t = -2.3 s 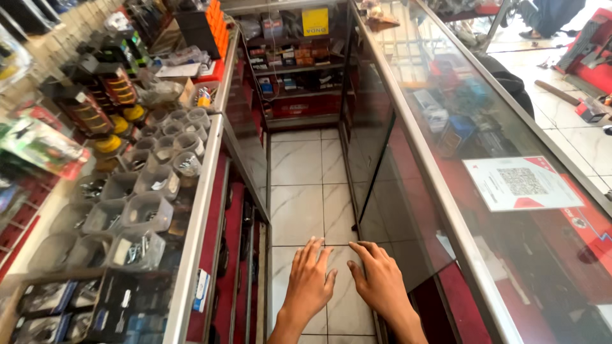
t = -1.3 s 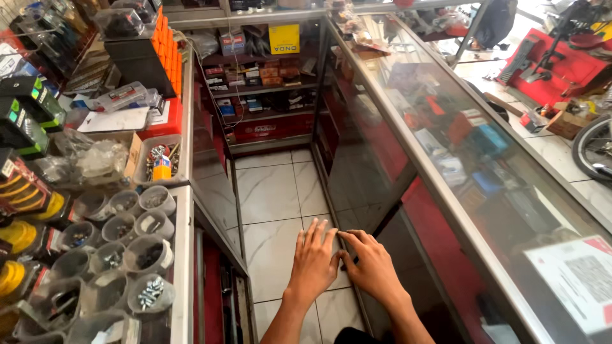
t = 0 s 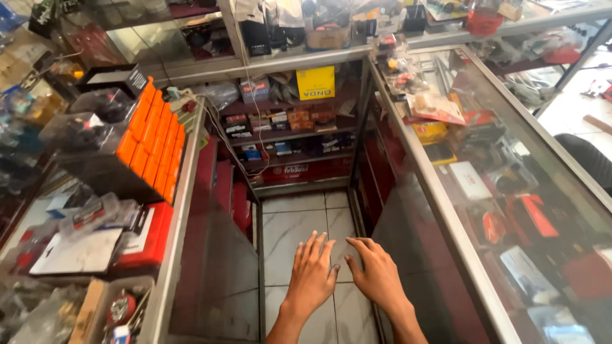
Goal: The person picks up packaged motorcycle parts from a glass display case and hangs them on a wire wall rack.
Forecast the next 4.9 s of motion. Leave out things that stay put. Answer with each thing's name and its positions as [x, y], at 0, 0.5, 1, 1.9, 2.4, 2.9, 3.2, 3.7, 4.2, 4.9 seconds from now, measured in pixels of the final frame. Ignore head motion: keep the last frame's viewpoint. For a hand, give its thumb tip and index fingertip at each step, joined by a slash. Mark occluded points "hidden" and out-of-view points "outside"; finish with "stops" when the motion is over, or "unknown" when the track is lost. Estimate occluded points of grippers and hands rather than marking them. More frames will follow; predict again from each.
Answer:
gray blister pack with red motorcycle part: [385, 44] [385, 44] [385, 44] [385, 44] [385, 44] [385, 44] [390, 44] [386, 42] [381, 73] [397, 109]
left hand: [337, 267]/[331, 241] [335, 184]/[332, 164] [318, 135]/[318, 118] [356, 69]/[360, 54] [368, 31]/[372, 23] [378, 21]/[379, 16] [383, 23]/[384, 17] [377, 18]/[381, 15] [356, 54]/[385, 30] [373, 91]/[408, 62]
right hand: [348, 256]/[349, 240] [343, 181]/[347, 168] [323, 132]/[327, 122] [356, 63]/[361, 53] [364, 50]/[371, 41] [365, 38]/[383, 29] [364, 38]/[386, 31] [368, 33]/[391, 28] [383, 45]/[396, 44] [403, 79]/[414, 78]

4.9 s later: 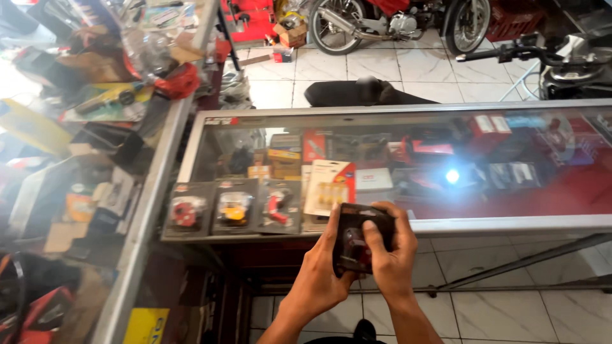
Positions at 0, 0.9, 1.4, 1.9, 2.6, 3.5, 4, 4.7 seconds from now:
gray blister pack with red motorcycle part: [362, 240] [449, 225] [439, 221] [433, 223] [439, 243] [591, 314] outside outside
left hand: [355, 275]/[331, 204] [453, 243]/[449, 233] [436, 237]/[445, 225] [427, 235]/[438, 220] [429, 265]/[432, 239] outside/[599, 316] outside outside
right hand: [369, 224]/[375, 208] [489, 206]/[491, 192] [470, 195]/[470, 187] [459, 195]/[458, 188] [464, 211]/[461, 204] outside outside outside

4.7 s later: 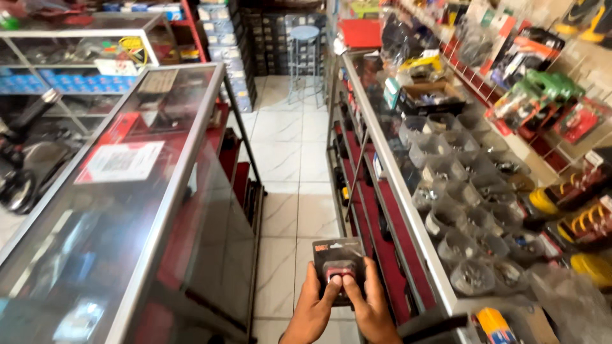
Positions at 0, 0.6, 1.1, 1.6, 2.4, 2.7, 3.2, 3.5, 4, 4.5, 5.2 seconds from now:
gray blister pack with red motorcycle part: [339, 270] [299, 186] [299, 150] [320, 106] [334, 76] [321, 55] [323, 43] [332, 32] [349, 18] [364, 18] outside
left hand: [339, 278]/[334, 264] [293, 189]/[296, 181] [288, 160]/[292, 156] [310, 112]/[314, 107] [331, 68]/[332, 66] [319, 49]/[321, 47] [315, 47]/[320, 51] [322, 38]/[327, 39] [344, 14]/[347, 18] [358, 10]/[363, 11] outside
right hand: [347, 276]/[350, 257] [302, 191]/[312, 180] [303, 146]/[307, 144] [325, 105]/[328, 103] [338, 82]/[347, 82] [325, 59]/[332, 59] [325, 38]/[329, 39] [333, 28]/[338, 28] [351, 18]/[357, 19] [366, 24]/[376, 23] outside

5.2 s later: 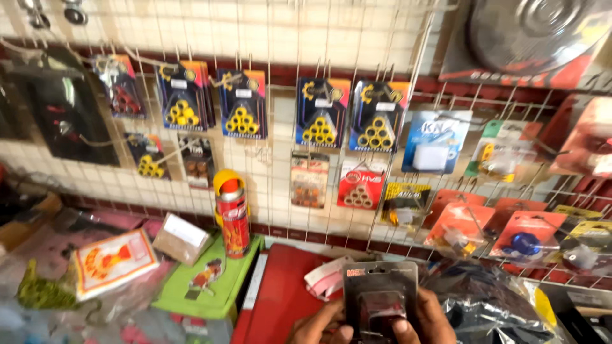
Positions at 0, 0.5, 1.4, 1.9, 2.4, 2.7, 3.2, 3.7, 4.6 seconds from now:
gray blister pack with red motorcycle part: [381, 304] [458, 124] outside outside outside outside outside outside outside
left hand: [349, 325]/[349, 294] [417, 139]/[412, 121] outside outside outside outside outside outside outside
right hand: [400, 318]/[403, 286] [476, 148]/[469, 113] outside outside outside outside [439, 23]/outside [450, 10]/outside [448, 24]/outside

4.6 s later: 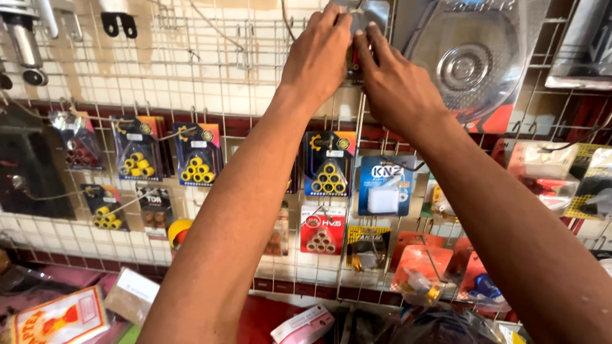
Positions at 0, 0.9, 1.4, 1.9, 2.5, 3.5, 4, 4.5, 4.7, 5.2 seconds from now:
gray blister pack with red motorcycle part: [360, 44] [353, 48] [347, 55] hidden hidden hidden hidden hidden hidden hidden
left hand: [344, 43]/[346, 22] [338, 95]/[340, 35] [315, 130]/[328, 81] [275, 242]/[290, 201] outside/[280, 297] outside unknown
right hand: [378, 82]/[363, 30] [359, 109]/[358, 47] [361, 153]/[365, 124] [334, 276]/[334, 234] outside/[315, 317] outside unknown

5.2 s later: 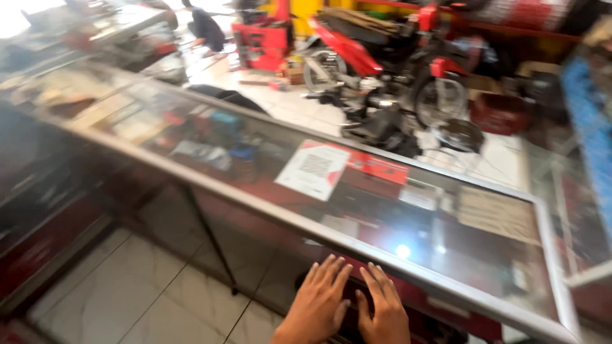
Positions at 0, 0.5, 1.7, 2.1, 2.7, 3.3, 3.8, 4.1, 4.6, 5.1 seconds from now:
left hand: [346, 302]/[346, 263] [239, 275]/[232, 243] [74, 240]/[56, 220] [51, 204]/[32, 188] [26, 182]/[10, 168] outside outside outside outside outside
right hand: [359, 289]/[363, 266] [256, 270]/[253, 245] [58, 222]/[49, 205] [39, 183]/[30, 170] [16, 165]/[9, 153] outside outside outside outside outside

